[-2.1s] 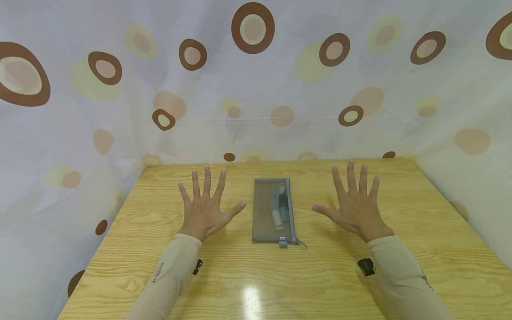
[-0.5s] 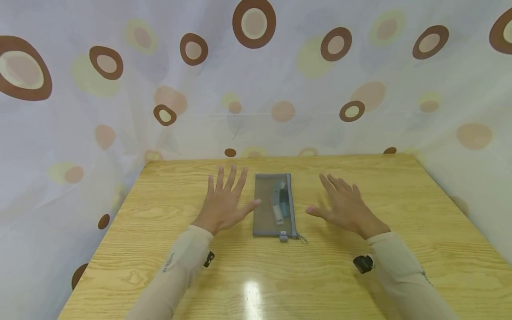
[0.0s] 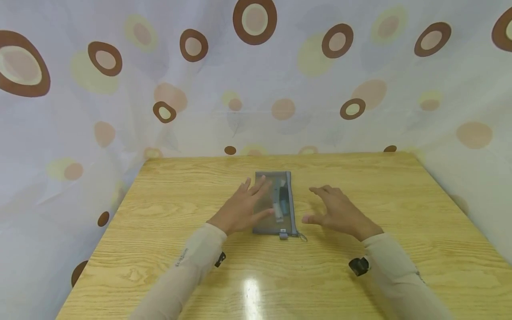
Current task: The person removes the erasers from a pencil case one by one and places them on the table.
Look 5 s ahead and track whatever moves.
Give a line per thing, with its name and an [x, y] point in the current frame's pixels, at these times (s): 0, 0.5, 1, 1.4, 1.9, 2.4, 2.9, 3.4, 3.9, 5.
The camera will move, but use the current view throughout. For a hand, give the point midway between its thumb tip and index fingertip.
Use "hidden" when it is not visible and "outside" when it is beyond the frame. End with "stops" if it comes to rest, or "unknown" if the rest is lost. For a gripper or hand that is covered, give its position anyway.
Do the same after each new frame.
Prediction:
left hand: [278, 194] [286, 210] [289, 214] [290, 215] [290, 215] [290, 216] [291, 210] stops
right hand: [310, 201] [305, 217] [302, 231] [303, 234] [305, 231] [305, 228] [305, 227] [306, 226] [305, 224] [304, 217]

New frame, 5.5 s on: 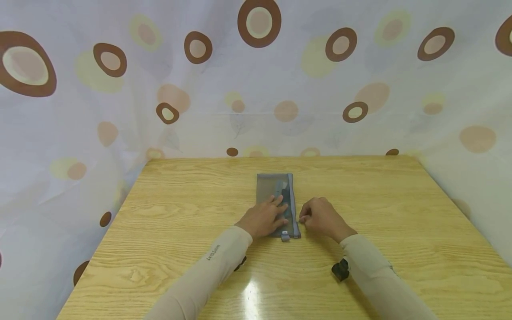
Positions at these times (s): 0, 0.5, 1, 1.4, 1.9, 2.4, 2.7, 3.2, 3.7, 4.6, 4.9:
right hand: [307, 217] [306, 215] [306, 217] [304, 216] [305, 215] [304, 212] [305, 210] [305, 207] [305, 204] stops

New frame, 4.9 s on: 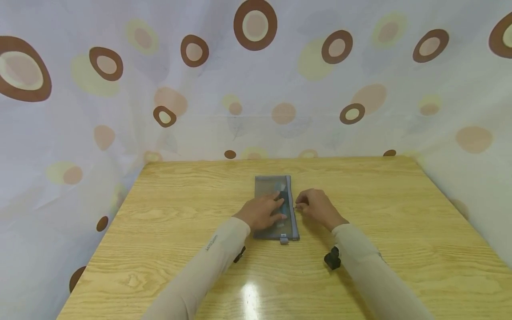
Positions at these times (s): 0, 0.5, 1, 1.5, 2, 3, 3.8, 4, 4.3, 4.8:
right hand: [301, 204] [301, 203] [302, 202] [302, 199] [301, 196] [301, 191] [298, 191] stops

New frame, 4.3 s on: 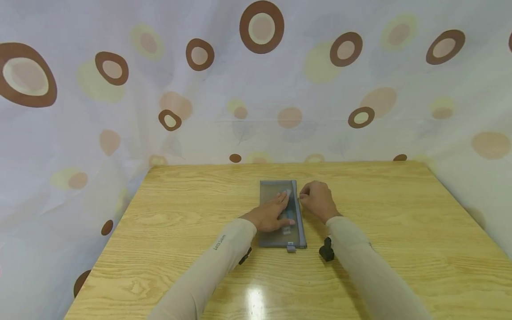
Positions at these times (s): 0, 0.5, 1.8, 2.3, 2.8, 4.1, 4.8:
right hand: [305, 195] [304, 192] [304, 185] [304, 183] [304, 181] stops

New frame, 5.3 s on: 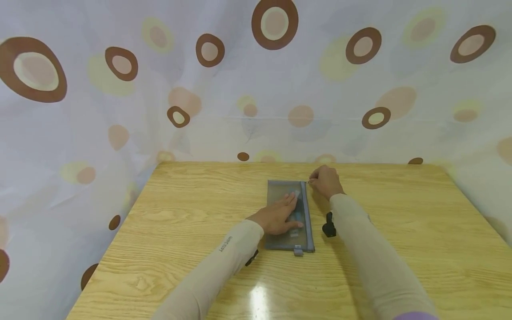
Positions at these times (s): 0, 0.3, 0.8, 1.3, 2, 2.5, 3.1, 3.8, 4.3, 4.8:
right hand: [314, 179] [315, 178] [322, 173] [326, 177] [329, 183] [328, 184] [327, 188] [318, 202] [314, 208] [312, 210]

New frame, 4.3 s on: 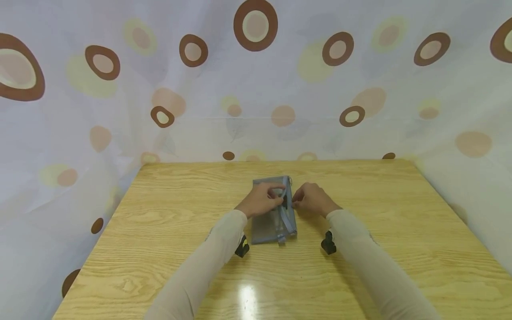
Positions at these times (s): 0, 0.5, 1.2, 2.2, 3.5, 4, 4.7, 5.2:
left hand: [289, 191] [288, 192] [288, 194] [284, 189] [272, 190] [269, 194] [263, 198] [260, 202]

